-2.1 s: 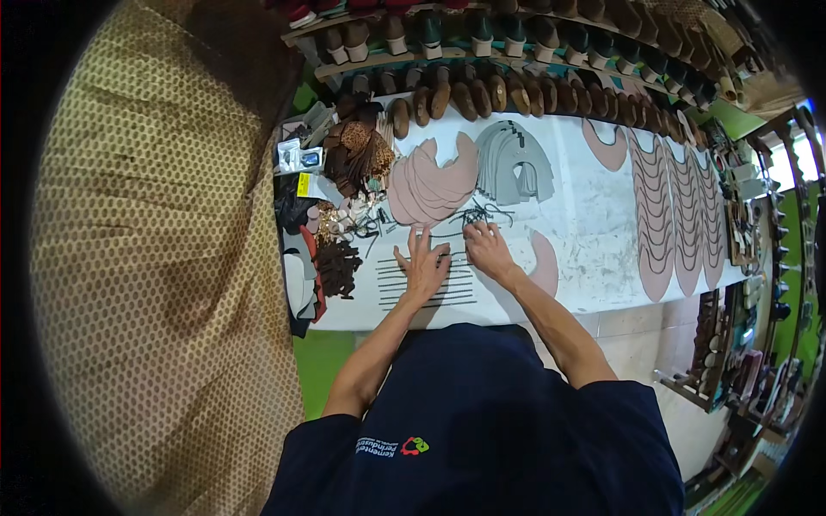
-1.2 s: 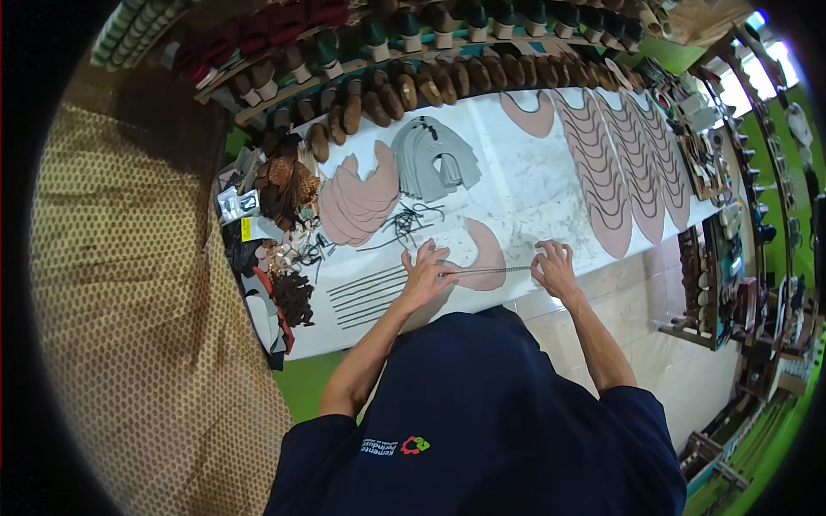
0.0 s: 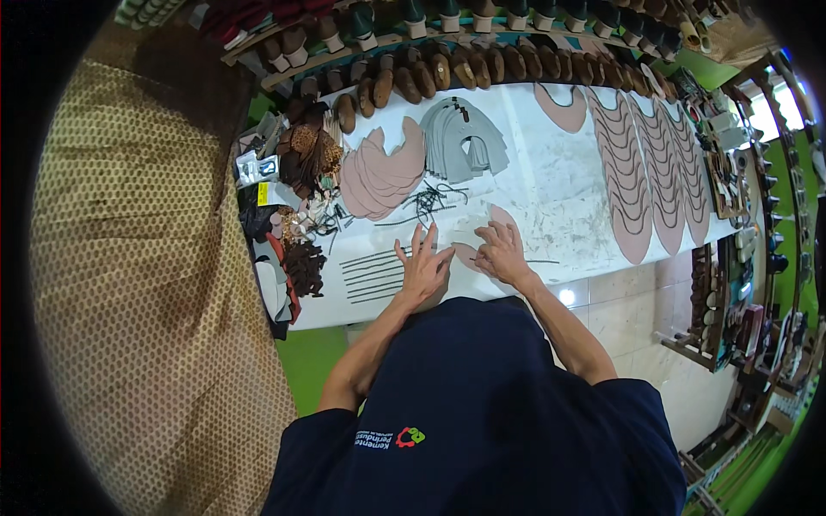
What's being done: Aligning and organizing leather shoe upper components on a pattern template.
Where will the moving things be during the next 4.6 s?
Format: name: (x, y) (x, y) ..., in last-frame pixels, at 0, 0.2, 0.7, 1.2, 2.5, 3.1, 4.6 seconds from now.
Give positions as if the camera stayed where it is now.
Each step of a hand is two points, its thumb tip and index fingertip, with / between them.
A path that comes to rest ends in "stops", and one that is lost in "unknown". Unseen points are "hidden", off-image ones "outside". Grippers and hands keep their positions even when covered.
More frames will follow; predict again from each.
thin black reinforcement strip: (505, 261) (505, 260) (502, 258) (498, 250) stops
left hand: (446, 264)/(453, 251) (446, 266)/(453, 251) (446, 265)/(453, 251) (447, 266)/(453, 251) (455, 266)/(456, 243) (453, 262)/(457, 242) (464, 264)/(465, 241)
right hand: (478, 261)/(482, 258) (479, 265)/(482, 260) (474, 252)/(479, 249) (461, 243)/(464, 243) (478, 245)/(482, 244) (478, 250)/(482, 249) (477, 251)/(481, 251)

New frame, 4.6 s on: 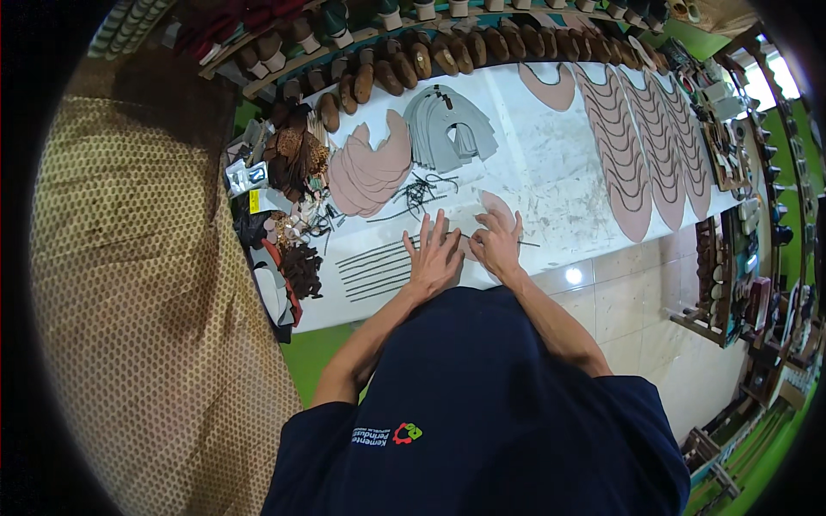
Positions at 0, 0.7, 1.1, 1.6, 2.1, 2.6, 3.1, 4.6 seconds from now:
right hand: (473, 240)/(477, 239) (476, 241)/(480, 241) (476, 242)/(479, 241) (476, 243)/(479, 240) (477, 246)/(480, 241) (497, 245)/(501, 243) (497, 247)/(501, 238) (500, 233)/(503, 230)

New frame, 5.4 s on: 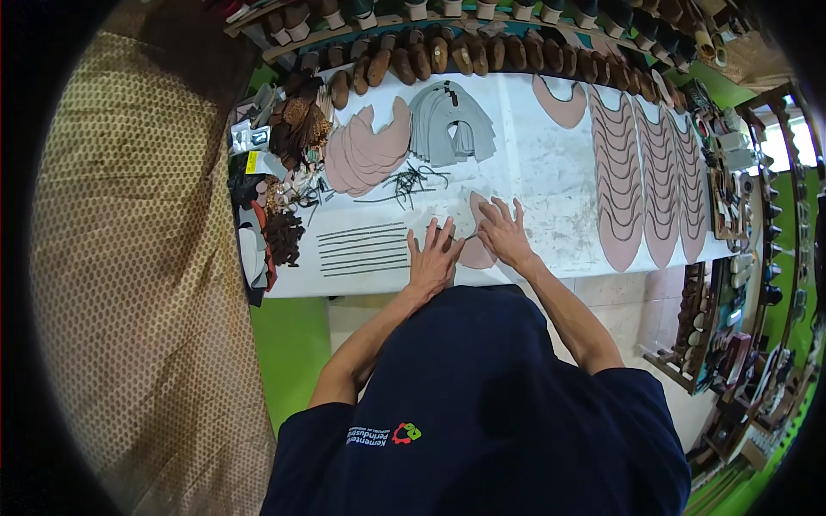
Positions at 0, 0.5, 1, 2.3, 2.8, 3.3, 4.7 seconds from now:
pink leather shoe upper: (484, 245) (485, 244) (484, 244) (477, 247) (455, 255) (457, 255) (463, 255)
left hand: (454, 256)/(462, 240) (458, 255)/(468, 237) (459, 256)/(467, 236) (452, 251)/(442, 252) (430, 234)/(421, 228) (451, 257)/(453, 239) (454, 257)/(455, 236)
right hand: (480, 232)/(484, 229) (477, 229)/(480, 222) (480, 228)/(481, 223) (491, 229)/(497, 230) (475, 256)/(489, 255) (473, 270)/(481, 266) (482, 242)/(484, 239)

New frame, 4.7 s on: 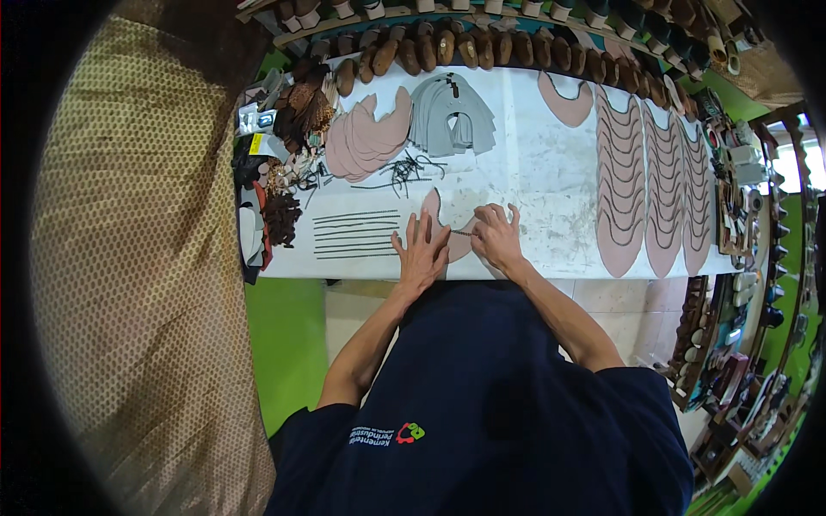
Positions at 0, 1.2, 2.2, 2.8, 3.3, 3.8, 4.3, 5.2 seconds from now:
left hand: (447, 249)/(449, 228) (453, 251)/(454, 229) (461, 248)/(463, 229) stops
right hand: (476, 236)/(478, 233) (476, 227)/(477, 227) (476, 225)/(476, 223) (475, 224)/(475, 222) (473, 225)/(475, 222) (482, 230)/(485, 228) (482, 215)/(485, 215) (480, 214)/(485, 214)

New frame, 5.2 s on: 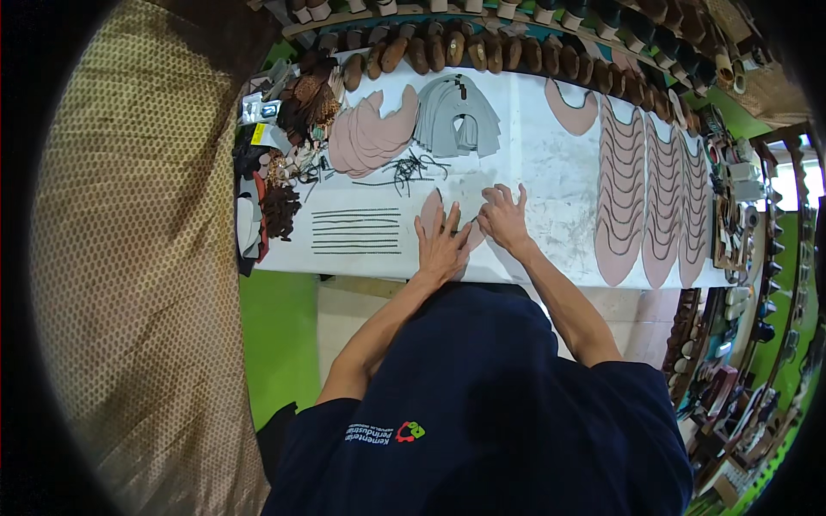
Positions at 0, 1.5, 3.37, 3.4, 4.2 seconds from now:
left hand: (469, 246)/(472, 224) (468, 244)/(472, 225) (468, 240)/(475, 216) (466, 240)/(472, 216) (439, 247)/(436, 225)
right hand: (481, 217)/(485, 218) (491, 216)/(496, 212) (498, 209)/(500, 202) (499, 211)/(501, 203) (473, 243)/(468, 224)

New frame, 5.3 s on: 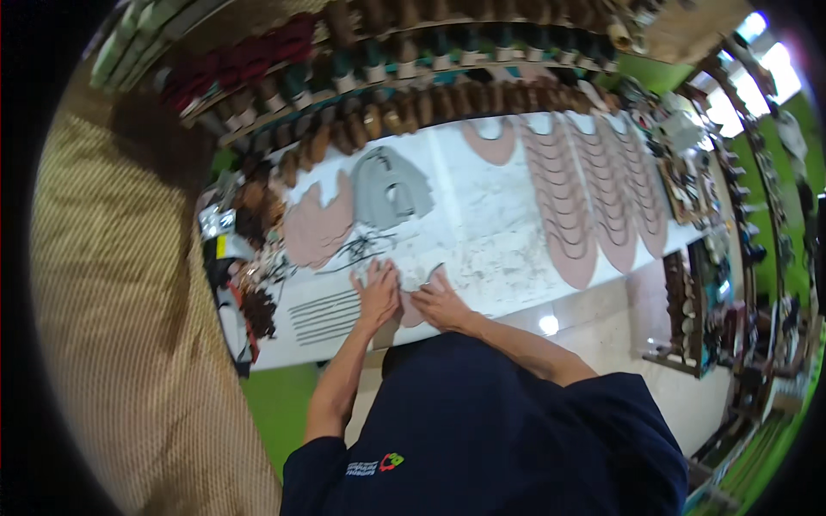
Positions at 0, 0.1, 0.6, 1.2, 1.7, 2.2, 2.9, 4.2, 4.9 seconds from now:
pink leather shoe upper: (412, 310) (410, 311) (415, 307) (423, 297) (425, 298) (428, 294) (496, 213) (493, 174) (493, 174)
thin black reinforcement strip: (412, 292) (408, 292) (414, 291) (420, 281) (422, 282) (426, 279) (492, 200) (490, 162) (490, 161)
left hand: (395, 285)/(396, 270) (393, 286)/(389, 268) (391, 290)/(379, 281) (396, 281)/(388, 279) (403, 284)/(394, 278) (400, 279)/(396, 277) (468, 202)/(459, 205) (464, 161)/(458, 163) (464, 161)/(459, 164)
right hand: (422, 313)/(414, 300) (421, 310)/(416, 295) (432, 292)/(439, 272) (445, 253)/(454, 245) (442, 279)/(451, 269) (452, 271)/(457, 268) (521, 191)/(525, 190) (517, 152)/(520, 153) (518, 153)/(521, 154)

